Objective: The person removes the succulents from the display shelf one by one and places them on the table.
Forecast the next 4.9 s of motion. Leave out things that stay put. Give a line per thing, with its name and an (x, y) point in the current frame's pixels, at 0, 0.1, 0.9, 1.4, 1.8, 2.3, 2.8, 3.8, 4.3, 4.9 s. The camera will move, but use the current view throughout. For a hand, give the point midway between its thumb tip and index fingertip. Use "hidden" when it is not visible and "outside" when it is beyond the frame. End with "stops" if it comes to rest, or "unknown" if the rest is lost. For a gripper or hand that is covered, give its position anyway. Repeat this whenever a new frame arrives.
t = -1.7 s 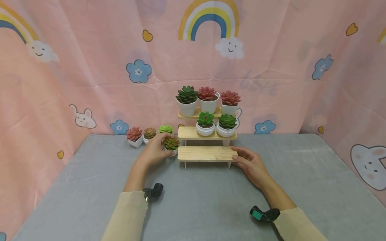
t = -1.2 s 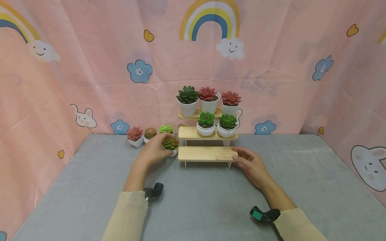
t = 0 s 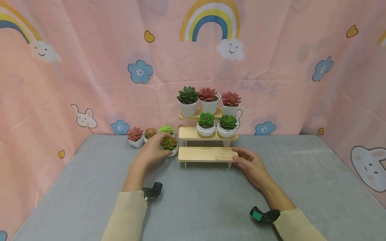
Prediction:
bright green succulent in ribbed white pot: (206, 125) (206, 125) (206, 125) (206, 125) (208, 126) (208, 126) (198, 131) (148, 138) (150, 147) (150, 148)
left hand: (179, 145) (179, 145) (188, 124) (214, 123) (217, 124) (218, 124) (208, 130) (158, 137) (159, 145) (159, 147)

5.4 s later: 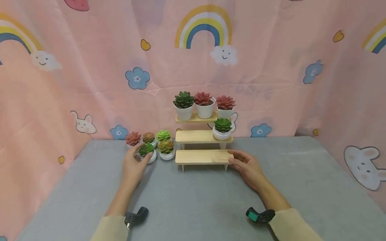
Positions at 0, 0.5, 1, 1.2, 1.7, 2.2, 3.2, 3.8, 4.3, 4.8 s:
green succulent in ribbed white pot: (223, 129) (223, 129) (223, 129) (223, 129) (223, 129) (224, 130) (195, 131) (152, 140) (131, 141) (125, 147)
left hand: (155, 148) (176, 133) (212, 120) (221, 120) (230, 125) (233, 127) (204, 127) (163, 135) (142, 137) (135, 142)

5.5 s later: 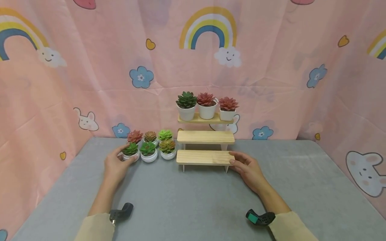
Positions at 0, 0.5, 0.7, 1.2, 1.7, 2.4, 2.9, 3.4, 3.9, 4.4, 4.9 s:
dark green succulent in tall white pot: (186, 106) (186, 106) (186, 106) (186, 106) (186, 106) (186, 106) (186, 106) (188, 106) (187, 106) (181, 111) (166, 128)
left hand: (139, 149) (138, 152) (138, 152) (136, 145) (144, 133) (187, 109) (197, 102) (197, 104) (197, 104) (190, 111) (176, 127)

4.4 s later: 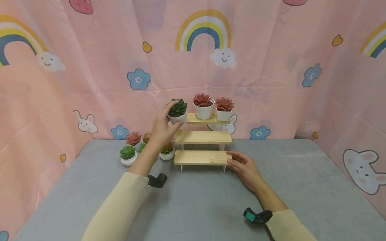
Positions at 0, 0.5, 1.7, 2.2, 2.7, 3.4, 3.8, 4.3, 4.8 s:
dark green succulent in tall white pot: (178, 112) (163, 129) (159, 147) (153, 146) (151, 146) (148, 145) (149, 145) (147, 145) (144, 143)
left hand: (187, 111) (172, 128) (168, 146) (162, 144) (160, 143) (157, 143) (158, 143) (156, 142) (153, 141)

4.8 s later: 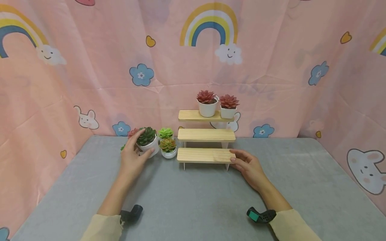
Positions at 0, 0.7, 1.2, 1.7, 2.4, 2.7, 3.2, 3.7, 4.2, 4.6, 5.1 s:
dark green succulent in tall white pot: (147, 141) (159, 147) (167, 154) (168, 158) stops
red succulent in round white pot: (207, 103) (207, 103) (207, 103) (207, 103) (207, 103) (207, 103) (207, 103) (208, 104) (204, 105) (183, 112) (144, 136)
left hand: (156, 138) (167, 145) (175, 153) (175, 158) (176, 155) (176, 148) (202, 105) (217, 99) (213, 100) (193, 110) (154, 133)

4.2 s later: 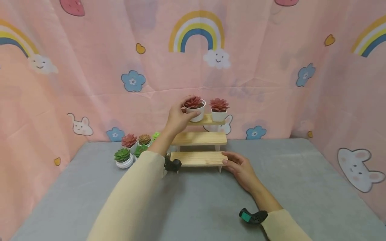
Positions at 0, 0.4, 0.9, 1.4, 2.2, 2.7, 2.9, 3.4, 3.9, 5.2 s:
red succulent in round white pot: (195, 108) (173, 117) (133, 141) (126, 156) (134, 165) (134, 167) (134, 167) (135, 170) stops
left hand: (203, 104) (183, 114) (145, 137) (137, 152) (145, 161) (146, 164) (146, 164) (143, 155) (160, 129) (228, 108)

